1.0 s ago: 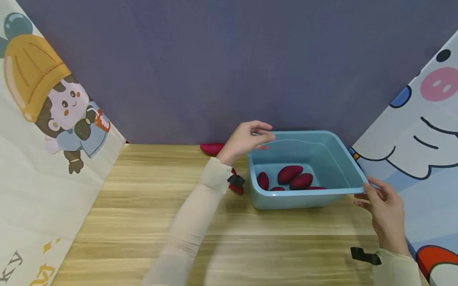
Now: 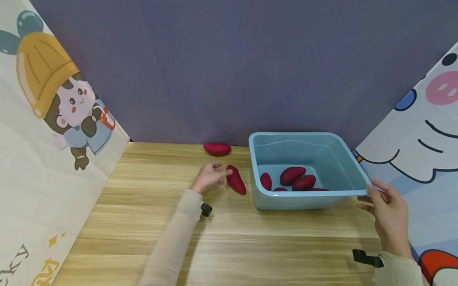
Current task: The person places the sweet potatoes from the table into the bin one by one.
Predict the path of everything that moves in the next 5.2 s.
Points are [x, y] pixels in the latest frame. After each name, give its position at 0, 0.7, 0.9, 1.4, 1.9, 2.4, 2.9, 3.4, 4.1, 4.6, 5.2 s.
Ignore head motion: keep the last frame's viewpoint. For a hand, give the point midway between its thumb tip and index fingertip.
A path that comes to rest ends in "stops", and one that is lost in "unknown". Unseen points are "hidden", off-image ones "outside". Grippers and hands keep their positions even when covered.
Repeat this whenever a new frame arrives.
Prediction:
tapered purple-red sweet potato: [235, 180] [236, 179] [235, 180] [231, 175] [229, 165] [241, 147] [272, 138] [297, 136] [300, 154] [297, 179] [297, 179]
left hand: [229, 168] [234, 172] [234, 173] [230, 169] [226, 158] [239, 139] [271, 128] [296, 126] [303, 145] [304, 141] [266, 130]

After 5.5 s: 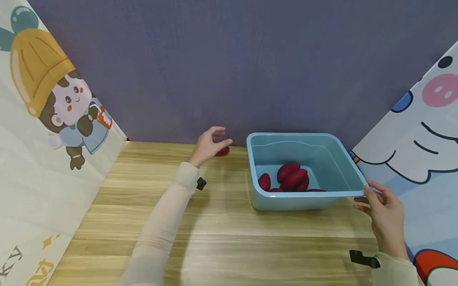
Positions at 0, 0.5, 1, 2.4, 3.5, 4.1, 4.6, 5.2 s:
oblong purple-red sweet potato: [218, 149] [218, 149] [214, 149] [215, 150] [280, 126] [310, 129] [315, 144] [309, 185]
left hand: [231, 135] [210, 145] [211, 148] [205, 149] [267, 123] [299, 123] [308, 137] [306, 146]

